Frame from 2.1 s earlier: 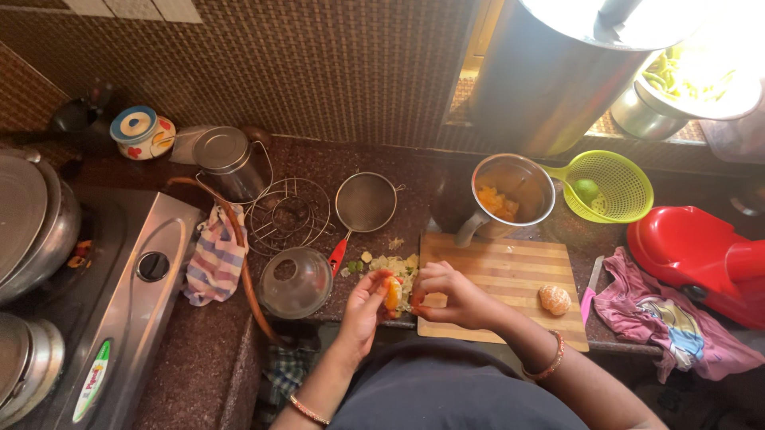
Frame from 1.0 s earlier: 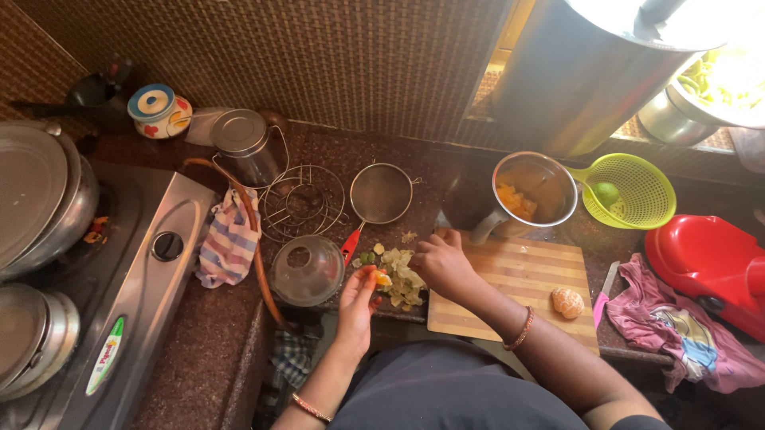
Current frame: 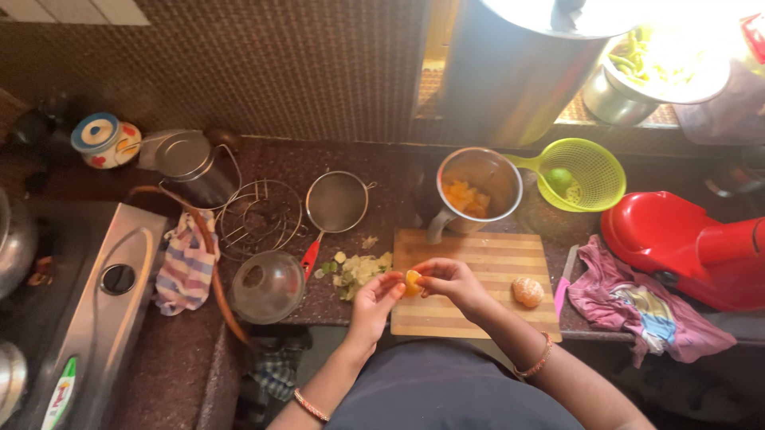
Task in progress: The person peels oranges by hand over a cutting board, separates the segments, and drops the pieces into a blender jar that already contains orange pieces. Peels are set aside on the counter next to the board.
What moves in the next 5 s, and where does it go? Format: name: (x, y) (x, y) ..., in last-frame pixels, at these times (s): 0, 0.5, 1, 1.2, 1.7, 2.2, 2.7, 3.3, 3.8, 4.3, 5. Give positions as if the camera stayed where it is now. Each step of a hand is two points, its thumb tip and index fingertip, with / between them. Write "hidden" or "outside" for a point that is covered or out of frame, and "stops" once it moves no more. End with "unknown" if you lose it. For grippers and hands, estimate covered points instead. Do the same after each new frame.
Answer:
orange segment: (412, 283) (453, 282) (475, 284) (473, 285) (462, 282) (456, 283) (443, 277) (449, 278) (446, 278) (441, 284) (438, 284)
left hand: (400, 288)/(401, 278) (450, 286)/(447, 283) (475, 282)/(472, 281) (471, 282)/(469, 281) (457, 277)/(458, 276) (452, 280)/(452, 278) (438, 273)/(439, 271) (444, 278)/(444, 277) (441, 278)/(440, 276) (438, 284)/(437, 283) (433, 283)/(433, 283)
right hand: (422, 282)/(414, 274) (460, 287)/(456, 270) (484, 279)/(474, 275) (483, 279)/(477, 276) (477, 270)/(474, 266) (470, 279)/(469, 270) (479, 265)/(475, 259) (511, 183)/(505, 170) (514, 236)/(503, 227) (474, 269)/(480, 265) (518, 245)/(519, 242)

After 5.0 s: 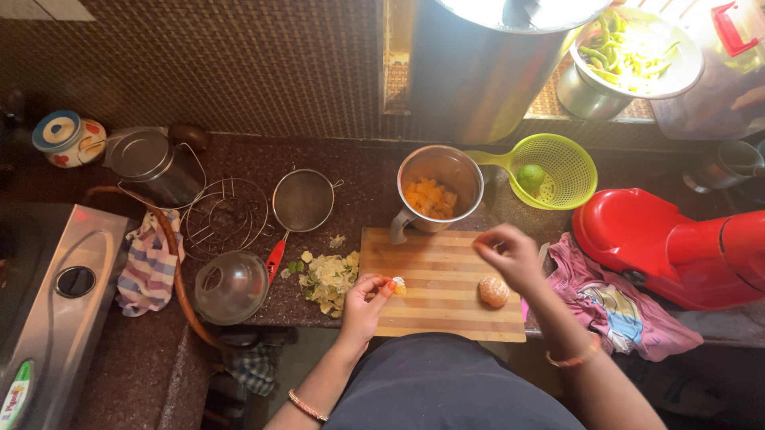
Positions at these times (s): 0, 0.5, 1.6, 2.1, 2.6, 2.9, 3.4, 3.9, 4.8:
orange segment: (398, 287) (403, 281) (391, 281) (351, 286) (324, 287) (322, 283) (326, 287) (324, 287) (383, 286)
left hand: (393, 286)/(393, 286) (397, 281)/(401, 279) (388, 288)/(392, 284) (350, 291)/(354, 286) (317, 288)/(323, 284) (313, 285)/(320, 281) (318, 286)/(324, 282) (314, 284)/(321, 282) (376, 285)/(380, 284)
right hand: (478, 247)/(479, 244) (436, 253)/(434, 240) (397, 288)/(403, 282) (358, 289)/(365, 283) (348, 276)/(346, 272) (344, 270)/(345, 265) (331, 284)/(335, 279) (337, 284)/(335, 276) (388, 286)/(388, 281)

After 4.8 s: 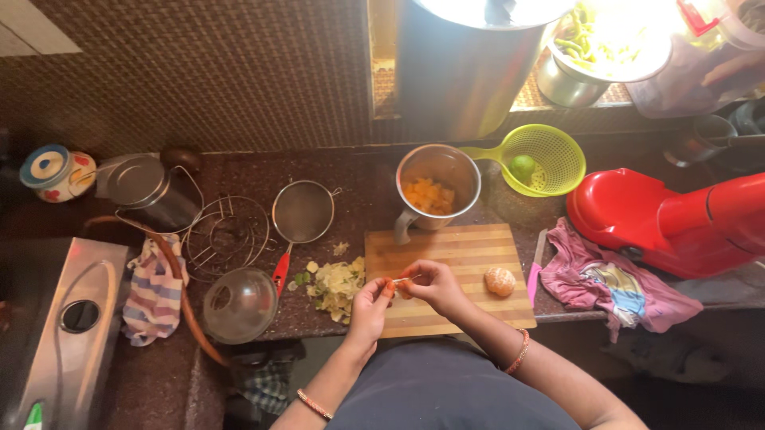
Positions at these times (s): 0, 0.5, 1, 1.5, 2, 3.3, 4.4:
orange segment: (398, 284) (424, 260) (427, 201) (419, 190) (415, 182) (408, 173) (425, 178)
left hand: (391, 285)/(395, 283) (417, 258)/(421, 254) (416, 198)/(421, 194) (411, 187)/(412, 184) (409, 176)/(414, 175) (403, 171)/(407, 169) (419, 176)/(421, 175)
right hand: (404, 284)/(403, 279) (436, 261)/(434, 253) (440, 198)/(440, 190) (435, 185)/(433, 177) (439, 176)/(436, 166) (444, 183)/(443, 176) (436, 183)/(435, 181)

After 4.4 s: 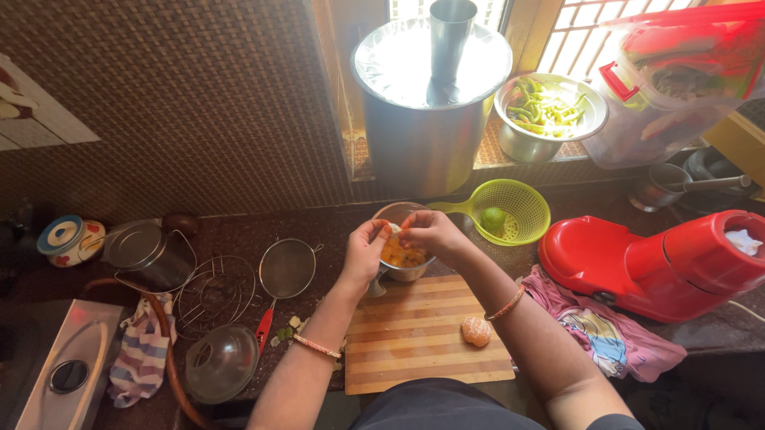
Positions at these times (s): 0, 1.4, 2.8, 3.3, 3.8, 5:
orange segment: (394, 229) (391, 225) (342, 297) hidden hidden hidden
peeled orange: (476, 331) (476, 331) (476, 331) (476, 331) (482, 326) (437, 339)
left hand: (389, 228)/(392, 226) (386, 222)/(388, 223) (338, 303)/(336, 294) (327, 340)/(323, 338) (341, 335)/(341, 322) (426, 343)/(422, 330)
right hand: (404, 234)/(404, 232) (402, 224)/(402, 221) (437, 246)/(430, 239) (473, 304)/(468, 296) (487, 338)/(481, 310) (448, 356)/(441, 322)

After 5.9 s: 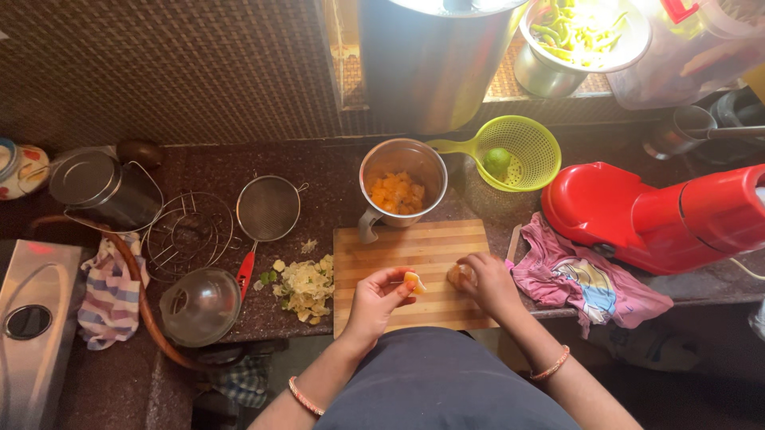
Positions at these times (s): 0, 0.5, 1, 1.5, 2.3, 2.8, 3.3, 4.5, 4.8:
orange segment: (414, 282) (416, 281) (417, 284) (416, 280) (372, 284) (352, 306) (349, 300) (376, 296) (384, 287)
left hand: (411, 283)/(414, 272) (416, 286)/(418, 273) (418, 289)/(418, 275) (412, 284)/(413, 274) (361, 283)/(365, 273) (345, 312)/(347, 293) (341, 302)/(343, 287) (368, 298)/(372, 288) (380, 291)/(383, 274)
right hand: (460, 276)/(460, 261) (428, 286)/(427, 280) (425, 290)/(429, 281) (424, 282)/(429, 277) (400, 266)/(403, 258) (327, 279)/(322, 273) (337, 276)/(336, 271) (385, 294)/(384, 292) (393, 292)/(395, 288)

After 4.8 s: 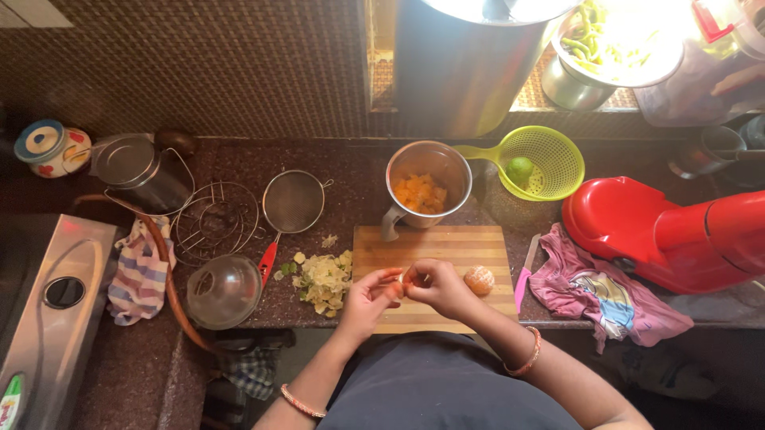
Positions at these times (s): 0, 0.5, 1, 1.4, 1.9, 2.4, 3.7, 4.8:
orange segment: (400, 284) (410, 250) (420, 191) (422, 179) stops
left hand: (397, 287)/(400, 271) (407, 257)/(406, 243) (415, 183)/(423, 177) (418, 169)/(422, 166) (416, 165)/(423, 160) (414, 168)/(420, 166) (427, 181)/(426, 176) (419, 178)/(420, 175)
right hand: (409, 290)/(411, 287) (418, 253)/(420, 247) (432, 189)/(434, 184) (435, 178)/(436, 178) (437, 175)/(436, 176) (442, 166)/(440, 165) (432, 178)/(427, 169) (439, 179)/(436, 172)

